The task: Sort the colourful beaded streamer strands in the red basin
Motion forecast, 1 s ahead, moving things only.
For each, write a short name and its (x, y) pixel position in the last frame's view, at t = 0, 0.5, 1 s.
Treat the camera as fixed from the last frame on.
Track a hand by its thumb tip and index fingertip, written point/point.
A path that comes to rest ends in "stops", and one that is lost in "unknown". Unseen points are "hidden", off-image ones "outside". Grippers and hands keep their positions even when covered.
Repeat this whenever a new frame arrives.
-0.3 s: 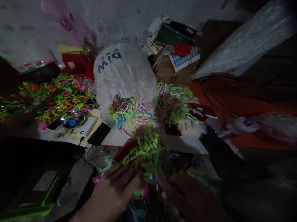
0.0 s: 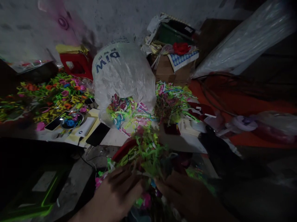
bunch of colourful beaded strands: (143, 200) (136, 178) (131, 163)
left hand: (139, 187)/(145, 183) (148, 198)/(151, 187) (144, 166)/(143, 157)
right hand: (166, 193)/(153, 183) (166, 191)/(168, 195) (177, 124)/(177, 117)

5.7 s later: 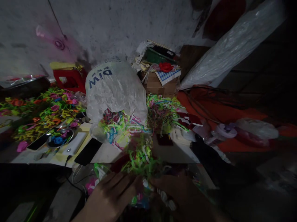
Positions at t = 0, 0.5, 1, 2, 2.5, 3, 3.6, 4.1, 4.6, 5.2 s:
bunch of colourful beaded strands: (141, 199) (139, 209) (116, 173) (127, 192) (124, 209) (125, 214) (129, 219) (114, 185) (120, 182) (129, 177)
left hand: (132, 193)/(140, 183) (144, 209)/(151, 201) (115, 178)/(123, 171) (135, 190)/(134, 188) (117, 198)/(134, 188) (115, 199)/(135, 195) (131, 205)/(141, 194) (125, 187)/(126, 174) (128, 187)/(124, 195) (128, 180)/(132, 179)
right hand: (157, 203)/(147, 197) (156, 216)/(150, 212) (178, 132)/(175, 127) (150, 188)/(141, 177) (153, 204)/(142, 186) (154, 211)/(143, 191) (157, 212)/(145, 209) (181, 178)/(178, 186) unknown

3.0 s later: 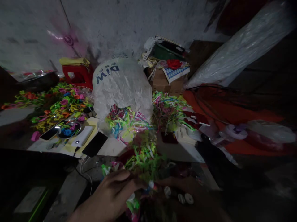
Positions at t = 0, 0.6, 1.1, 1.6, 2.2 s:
bunch of colourful beaded strands: (134, 201) (137, 206) (123, 174) (127, 173) (136, 169)
left hand: (125, 186)/(143, 185) (140, 193)/(149, 184) (133, 177)/(133, 166) (135, 177)/(131, 185) (135, 171)/(140, 171)
right hand: (162, 201)/(151, 182) (164, 202)/(152, 199) (188, 174)/(185, 181) unknown

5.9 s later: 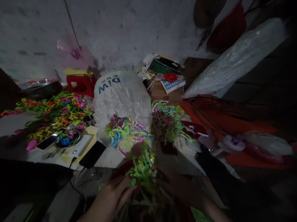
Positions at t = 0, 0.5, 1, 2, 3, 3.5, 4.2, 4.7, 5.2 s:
bunch of colourful beaded strands: (133, 183) (141, 185) (142, 186) hidden (143, 178) (145, 186) hidden hidden hidden
left hand: (133, 188)/(135, 186) (138, 186)/(141, 182) (133, 191)/(141, 182) (125, 173)/(125, 171) (145, 182)/(143, 186) (140, 188)/(145, 180) (133, 199)/(137, 194) (112, 197)/(124, 194) (114, 208)/(123, 200)
right hand: (154, 180)/(149, 172) (149, 191)/(143, 182) (147, 193)/(139, 189) unknown

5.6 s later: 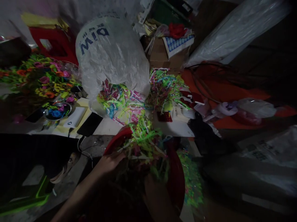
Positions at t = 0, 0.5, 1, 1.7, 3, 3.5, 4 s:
bunch of white-beaded streamer strands: hidden hidden hidden (138, 186) (142, 160) (137, 169) (129, 162)
left hand: (120, 162)/(127, 154) (119, 162)/(127, 154) (117, 163)/(125, 157) (128, 169)/(131, 168) (124, 157)/(123, 149) (116, 165)/(126, 165) (116, 165)/(125, 165)
right hand: (149, 187)/(144, 181) (143, 184)/(136, 180) (136, 177)/(132, 174) (146, 192)/(137, 181) (135, 168)/(134, 162) (130, 176)/(133, 168) (124, 168)/(120, 165)

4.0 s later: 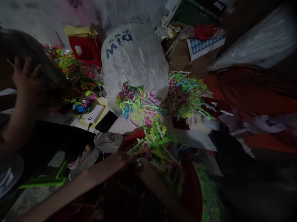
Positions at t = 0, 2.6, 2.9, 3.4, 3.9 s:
bunch of white-beaded streamer strands: (140, 165) hidden (158, 174) (130, 187) (128, 191)
left hand: (129, 165)/(138, 167) (128, 137)/(129, 136) (122, 124)/(121, 120) (120, 131)/(121, 127) (121, 136)/(123, 134)

